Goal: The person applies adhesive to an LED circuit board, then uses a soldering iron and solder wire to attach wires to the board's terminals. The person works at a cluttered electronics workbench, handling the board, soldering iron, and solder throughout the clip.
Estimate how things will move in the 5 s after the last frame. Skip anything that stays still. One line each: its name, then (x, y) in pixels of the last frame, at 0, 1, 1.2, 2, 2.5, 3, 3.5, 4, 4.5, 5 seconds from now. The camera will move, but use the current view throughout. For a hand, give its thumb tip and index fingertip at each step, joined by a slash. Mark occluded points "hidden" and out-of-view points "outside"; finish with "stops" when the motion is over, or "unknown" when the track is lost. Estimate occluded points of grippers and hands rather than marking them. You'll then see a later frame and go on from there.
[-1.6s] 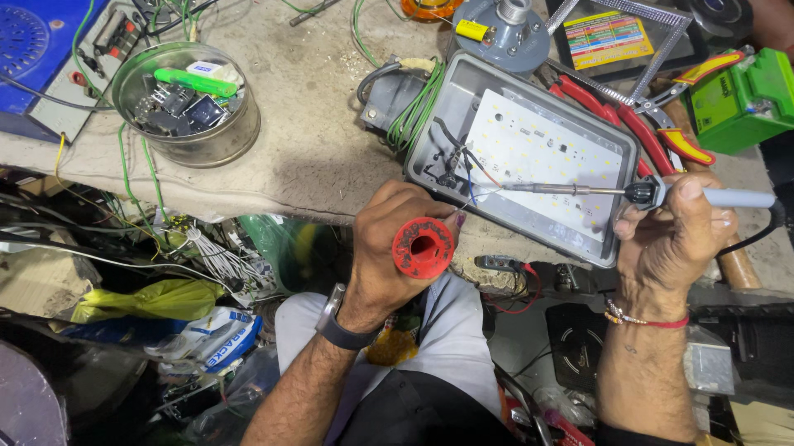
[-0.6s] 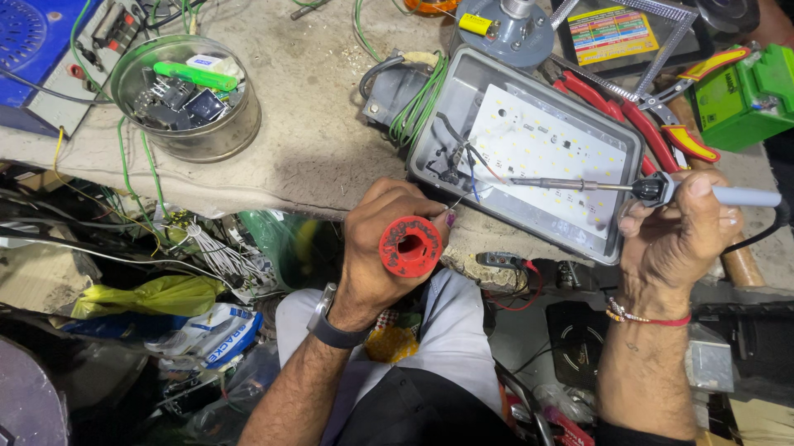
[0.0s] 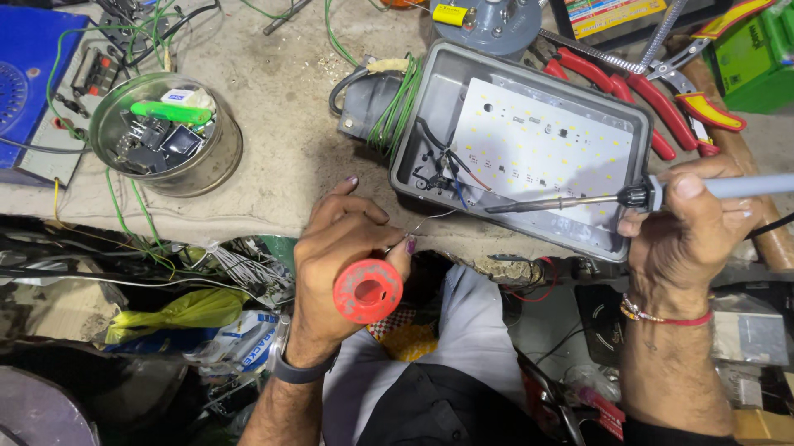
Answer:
grey-handled soldering iron: (640, 195) (663, 181) (662, 179) (672, 170) (685, 177) (671, 174) stops
red solder wire spool: (368, 291) (420, 221) (411, 213) (408, 180) (405, 178) (404, 179) (408, 180) (413, 180) stops
black cable with blue and orange leads: (444, 152) (444, 152) (449, 147) (457, 143) (457, 139) stops
left hand: (409, 241)/(401, 236) (434, 246)/(435, 215) (432, 234)/(420, 215) (444, 210)/(452, 173) (445, 208)/(459, 169) (448, 211)/(462, 167) stops
right hand: (691, 183)/(677, 206) (714, 174)/(692, 202) (711, 173)/(692, 190) (720, 161)/(700, 179) (740, 168)/(710, 187) (725, 168)/(699, 183) (720, 172)/(694, 184) stops

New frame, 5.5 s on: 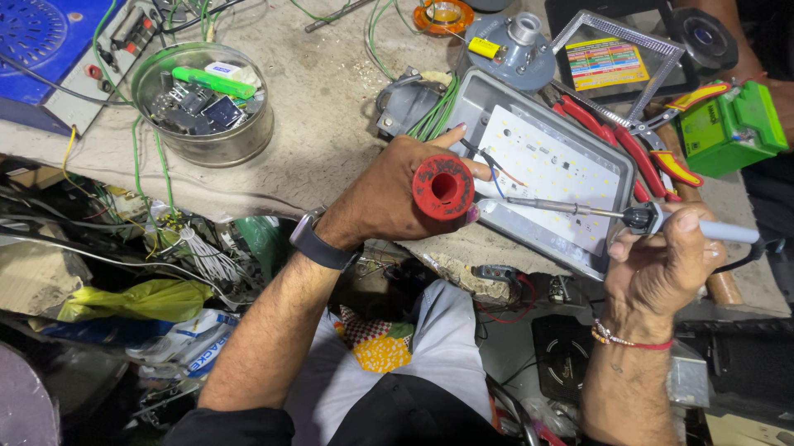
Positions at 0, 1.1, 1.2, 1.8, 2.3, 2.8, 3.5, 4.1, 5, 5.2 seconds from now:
grey-handled soldering iron: (641, 218) (644, 219) (644, 221) (655, 233) (599, 259) (580, 256) (602, 245) (669, 225) (666, 206) (669, 203)
red solder wire spool: (443, 188) (444, 194) (442, 194) (416, 217) (400, 234) (297, 170) (329, 143) stops
black cable with blue and orange leads: (484, 155) (485, 156) (484, 157) (478, 167) (472, 170) (472, 170) (472, 170) (501, 166) (524, 125) (523, 129)
left hand: (474, 216)/(489, 183) (477, 221)/(474, 194) (475, 221)/(471, 197) (449, 239)/(427, 225) (432, 245)/(408, 236) (327, 162)/(302, 159) (332, 187)/(270, 127) (481, 172)/(481, 165) (493, 125)/(505, 115) (494, 125)/(506, 111)
right hand: (688, 219)/(663, 226) (693, 220)/(662, 233) (695, 222)/(663, 233) (698, 233)/(676, 252) (626, 265)/(597, 278) (593, 265)/(570, 277) (654, 249)/(621, 257) (722, 229)/(690, 236) (716, 210)/(680, 227) (718, 204)/(686, 223)

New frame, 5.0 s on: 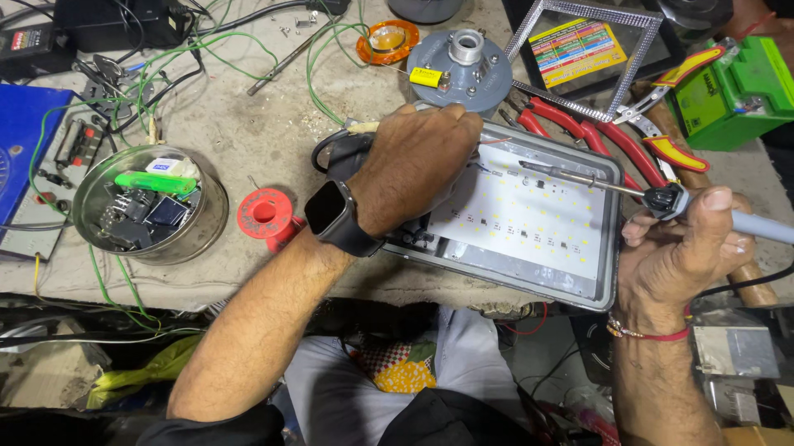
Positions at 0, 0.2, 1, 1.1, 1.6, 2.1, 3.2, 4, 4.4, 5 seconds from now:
grey-handled soldering iron: (664, 201) (666, 198) (625, 185) (625, 184) (621, 183) (621, 184) (618, 195) (611, 215) (613, 210) (619, 207)
black cable with blue and orange leads: (484, 146) (483, 150) (487, 152) (486, 151) (488, 152) (489, 152) (486, 154) (489, 160) (493, 159) (496, 160)
left hand: (453, 151)/(463, 138) (453, 150)/(462, 134) (452, 149)/(462, 139) (453, 148)/(461, 141) (454, 150)/(462, 143) (455, 150)/(460, 145) (451, 153)/(459, 149) (456, 159)/(460, 156) stops
right hand: (720, 203)/(685, 220) (721, 196)/(691, 216) (665, 178)/(663, 198) (664, 176)/(662, 197) (662, 172)/(658, 191) (657, 174)/(658, 196) (653, 191)/(661, 206) (643, 219)/(659, 225) (646, 211)/(660, 222) (651, 211)/(661, 221)

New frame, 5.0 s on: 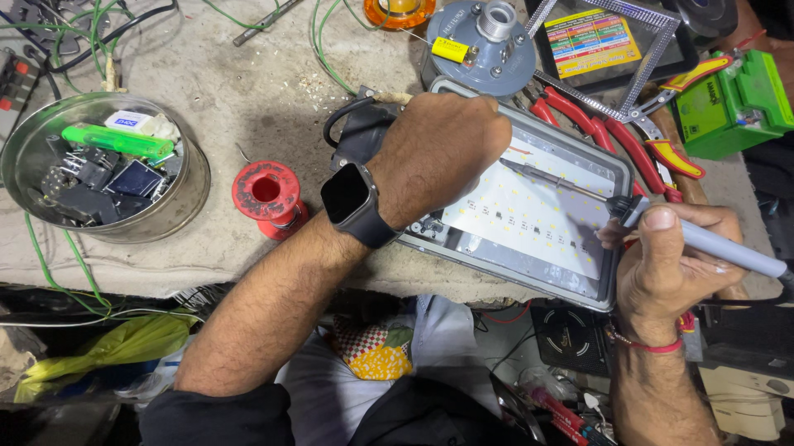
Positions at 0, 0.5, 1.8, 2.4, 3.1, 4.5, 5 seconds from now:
grey-handled soldering iron: (625, 208) (613, 218) (617, 216) (623, 221) (604, 231) (650, 214) (649, 208)
black cable with blue and orange leads: (512, 150) (511, 147) (509, 148) (509, 149) (509, 150) (503, 150) (489, 148)
left hand: (473, 144)/(476, 144) (469, 143)/(473, 144) (468, 141)/(473, 144) (467, 145)/(473, 144) (469, 146)/(475, 145) (494, 156)/(491, 139) (469, 144)/(483, 143)
right hand: (660, 216)/(662, 225) (642, 229)/(649, 224) (647, 228)/(661, 227) (651, 234)/(666, 227) (620, 247)/(647, 241) (684, 230)/(683, 230) (684, 222)/(683, 224)

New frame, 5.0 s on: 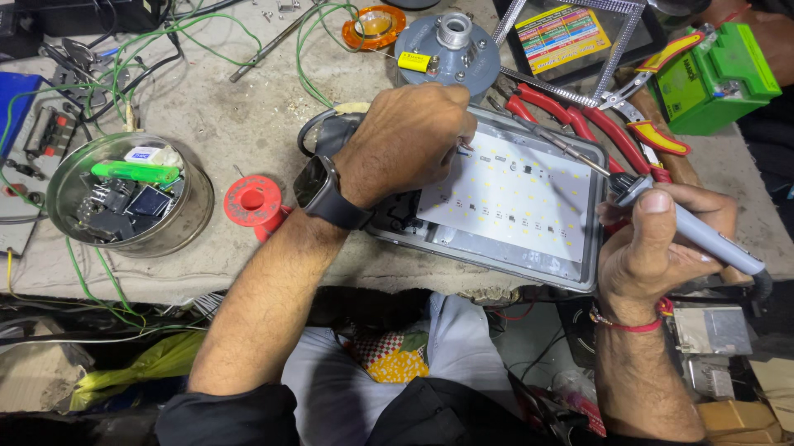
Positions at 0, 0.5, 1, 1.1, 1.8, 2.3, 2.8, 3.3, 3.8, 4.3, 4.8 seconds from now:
grey-handled soldering iron: (627, 187) (604, 190) (590, 191) (590, 191) (586, 192) (580, 194) (589, 192) (583, 194) (603, 186) (615, 176) (630, 165)
black cable with blue and orange leads: (463, 146) (464, 147) (465, 153) (465, 153) (462, 152) hidden hidden hidden hidden hidden (440, 137)
left hand: (444, 144)/(456, 142) (447, 140)/(447, 139) (447, 135)/(452, 134) (448, 132)/(451, 132) (444, 131)/(450, 132) (450, 131)/(451, 136) (457, 130)/(455, 136) (453, 131)/(454, 135) (455, 131)/(452, 137) (448, 140)/(442, 143) (458, 147)/(456, 103)
right hand: (659, 197)/(666, 200) (631, 197)/(647, 199) (615, 196)/(630, 204) (614, 196)/(629, 204) (613, 193)/(629, 195) (607, 195)/(622, 199) (614, 200)/(632, 197) (607, 199)/(629, 199) (629, 196)/(643, 195) (658, 173)/(656, 177) (670, 173)/(665, 164)

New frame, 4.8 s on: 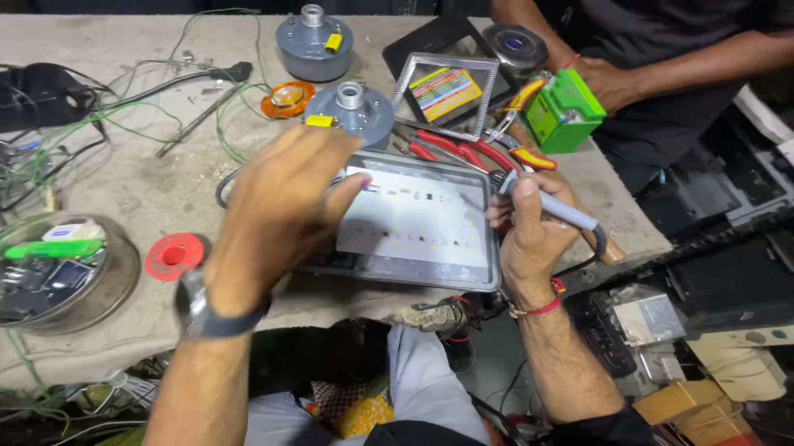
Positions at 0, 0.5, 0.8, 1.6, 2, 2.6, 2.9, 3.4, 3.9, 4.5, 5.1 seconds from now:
grey-handled soldering iron: (504, 182) (531, 172) (521, 235) (450, 204) (502, 160) (477, 170) stops
red solder wire spool: (176, 260) (176, 260) (190, 264) (318, 319) (354, 192) (360, 187) (362, 186) (367, 183) (377, 181) (384, 179) (229, 201)
left hand: (352, 183)/(342, 149) (217, 285)/(72, 281) (221, 266)/(168, 229) (358, 323)/(347, 295) (350, 201)/(356, 176) (355, 203)/(359, 174) (357, 200)/(361, 171) (355, 194)/(353, 174) (361, 193)/(357, 177) (369, 190)/(363, 178) (268, 207)/(240, 191)
right hand: (529, 183)/(530, 178) (575, 235)/(552, 224) (538, 288)/(534, 260) (422, 279)/(470, 216) (541, 176)/(535, 172) (509, 155)/(511, 170) (505, 153)/(509, 170) (503, 159)/(508, 170) stops

